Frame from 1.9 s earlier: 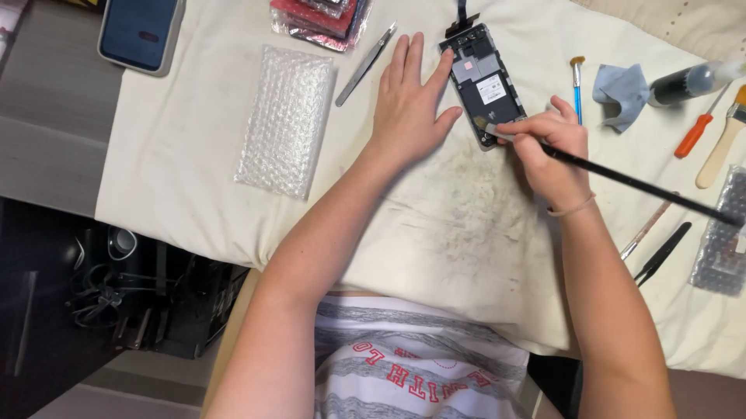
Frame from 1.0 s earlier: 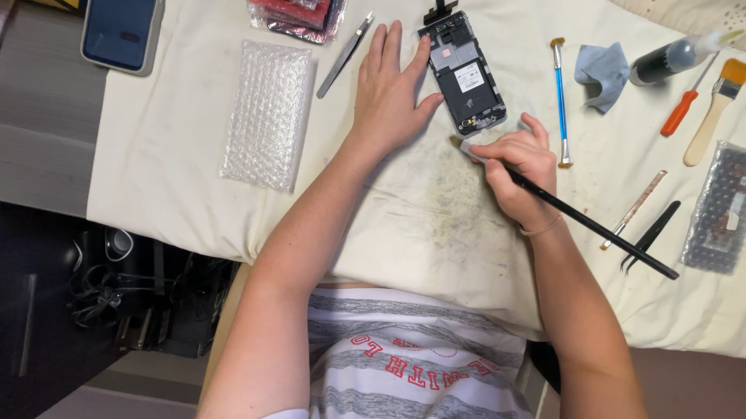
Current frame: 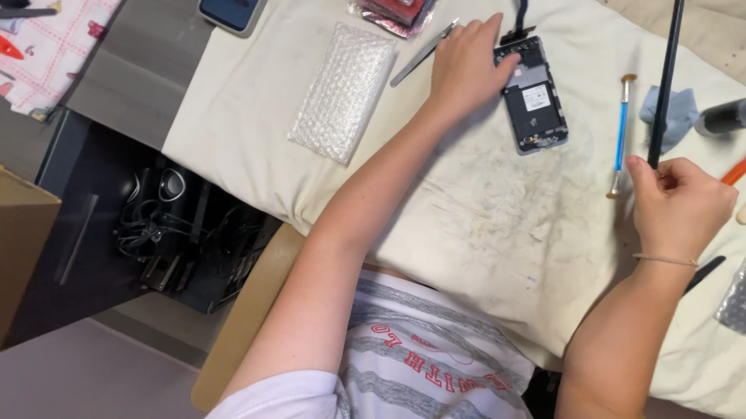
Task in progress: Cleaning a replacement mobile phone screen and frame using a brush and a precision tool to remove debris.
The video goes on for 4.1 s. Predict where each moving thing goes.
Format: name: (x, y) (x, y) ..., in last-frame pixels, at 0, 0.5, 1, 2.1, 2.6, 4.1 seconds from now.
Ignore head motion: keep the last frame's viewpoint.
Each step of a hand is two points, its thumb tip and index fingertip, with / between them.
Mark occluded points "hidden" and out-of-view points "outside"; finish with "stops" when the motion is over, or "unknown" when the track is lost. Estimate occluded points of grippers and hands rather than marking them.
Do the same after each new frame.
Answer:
phone screen and frame assembly: (532, 94) (530, 93) (529, 91) (526, 70) (526, 65) (560, 74)
long black-handled brush: (662, 105) (642, 143) (643, 153) (647, 121) (647, 121) (546, 178)
blue double-ended brush: (621, 136) (621, 136) (621, 136) (680, 160) (653, 147) (574, 127)
right hand: (632, 159)/(654, 185) (630, 160)/(645, 196) (626, 159)/(645, 174) (725, 161)/(710, 167) (610, 154)/(610, 164) (533, 153)/(528, 132)

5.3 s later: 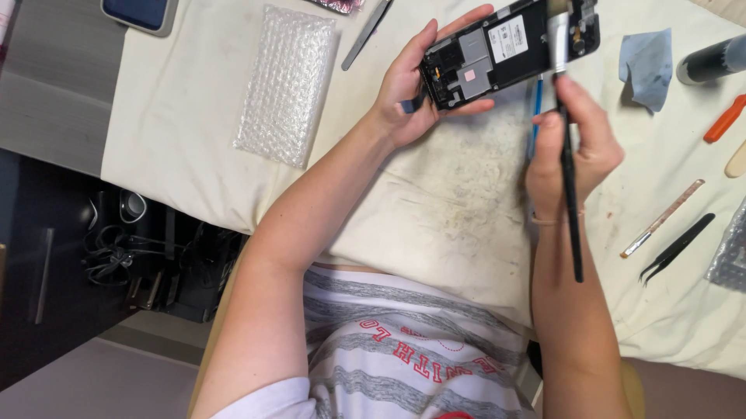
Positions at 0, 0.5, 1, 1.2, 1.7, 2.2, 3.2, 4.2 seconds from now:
phone screen and frame assembly: (509, 48) (501, 37) (484, 21) (487, 23) (485, 26) (500, 45) (471, 38) (501, 44)
long black-handled brush: (567, 137) (495, 164) (503, 177) (553, 155) (568, 152) (586, 137) (632, 63) (624, 54)
blue double-ended brush: (536, 116) (536, 116) (536, 116) (536, 116) (536, 116) (536, 116) (536, 116) (593, 92)
left hand: (441, 21)/(489, 12) (428, 17)/(472, 6) (409, 8)/outside (411, 8)/outside (413, 5)/outside (434, 18)/(484, 10) (425, 76)/outside (476, 73)/(495, 27)
right hand: (553, 112)/(565, 81) (481, 140)/(474, 121) (488, 143)/(482, 127) (542, 123)/(540, 100) (566, 120)/(571, 93) (580, 116)/(594, 82) (591, 89)/(605, 118) (608, 98)/(570, 73)

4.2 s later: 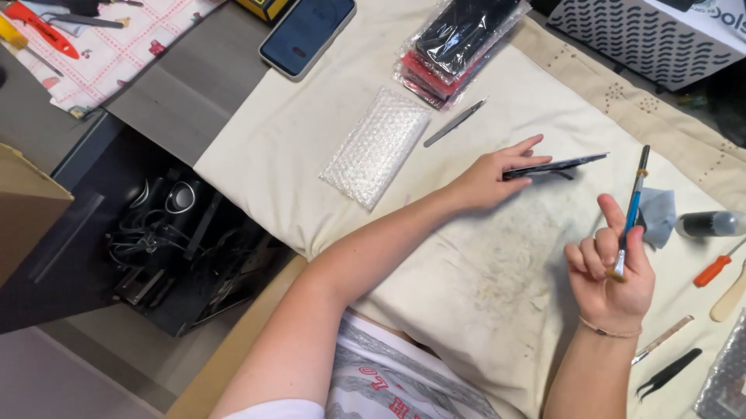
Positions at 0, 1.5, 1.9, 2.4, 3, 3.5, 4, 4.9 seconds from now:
phone screen and frame assembly: (554, 166) (564, 182) (559, 176) stops
blue double-ended brush: (631, 219) (646, 238) (677, 254) (708, 264) (665, 219) (691, 199) (698, 179) (702, 186)
left hand: (529, 181)/(552, 154) (517, 193)/(554, 145) (528, 188)/(556, 170) (530, 192)/(559, 150) (538, 196)/(558, 141) (532, 188)/(562, 158) (541, 195)/(563, 168) (521, 187)/(560, 168)
right hand: (635, 227)/(607, 202) (663, 252)/(646, 212) (669, 241)/(715, 218) (699, 230)/(685, 220) (646, 176)/(650, 164) (633, 165)/(624, 163) (620, 164)/(608, 166) (625, 168)/(609, 169)

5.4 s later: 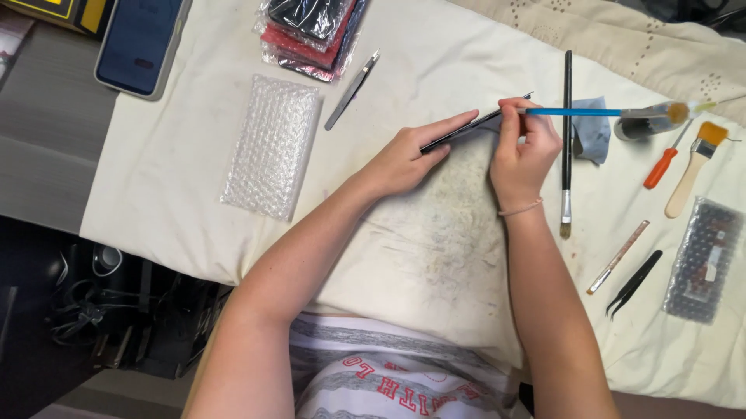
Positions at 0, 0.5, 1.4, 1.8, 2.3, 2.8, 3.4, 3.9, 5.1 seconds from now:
blue double-ended brush: (589, 112) (501, 156) (456, 187) (482, 171) (480, 171) (485, 175) (514, 142) (561, 113) (614, 93)
right hand: (507, 103)/(496, 104) (452, 130)/(451, 126) (421, 147)/(422, 137) (435, 144)/(435, 136) (429, 143)/(428, 135) (436, 139)/(435, 128) (452, 132)/(451, 129) (481, 111)/(477, 110) (536, 90)/(528, 94)

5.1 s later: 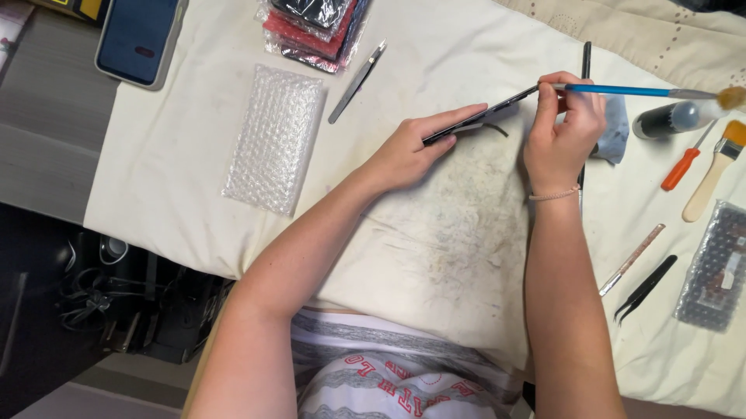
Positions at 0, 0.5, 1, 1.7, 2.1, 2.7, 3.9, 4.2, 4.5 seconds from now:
blue double-ended brush: (635, 91) (644, 75) (622, 79) (570, 133) (576, 122) (526, 135) (474, 155) (478, 154) (487, 147)
left hand: (458, 137)/(483, 108) (453, 137)/(485, 107) (451, 137)/(485, 107) (451, 138)/(485, 106) (450, 136)/(486, 104) (452, 139)/(482, 107) (438, 142)/(480, 106) (440, 141)/(484, 106) (447, 140)/(484, 110)
right hand: (550, 86)/(542, 91) (557, 77)/(548, 80) (541, 84)/(534, 82) (509, 102)/(506, 99) (504, 101)/(500, 99) (474, 116)/(471, 111) (432, 131)/(438, 129) (436, 132)/(441, 129) (437, 134)/(439, 132)

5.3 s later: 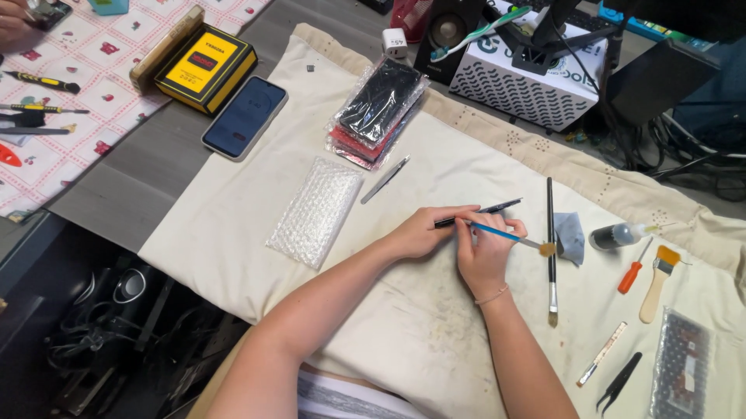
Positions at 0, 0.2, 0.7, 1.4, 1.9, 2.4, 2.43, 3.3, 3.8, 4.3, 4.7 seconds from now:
blue double-ended brush: (505, 234) (510, 234) (528, 229) (570, 220) (590, 211) (588, 211) (588, 211) (559, 208) (510, 233) (517, 221) (497, 231)
left hand: (455, 226)/(480, 210) (456, 226)/(480, 208) (457, 226)/(481, 206) (457, 226)/(481, 205) (457, 227)/(482, 208) (457, 227)/(482, 206) (457, 227)/(482, 207) (459, 227)/(483, 207) (457, 232)/(467, 196) (459, 229)/(475, 206) (452, 225)/(474, 211)
right hand: (458, 215)/(459, 213) (463, 211)/(464, 211) (486, 206)/(485, 206) (519, 199)/(515, 198) (528, 197)/(523, 196) (529, 197)/(525, 195) (530, 196)/(525, 195) (506, 202)/(504, 203) (475, 210)/(475, 208) (472, 213)/(469, 214) (450, 221)/(451, 219)

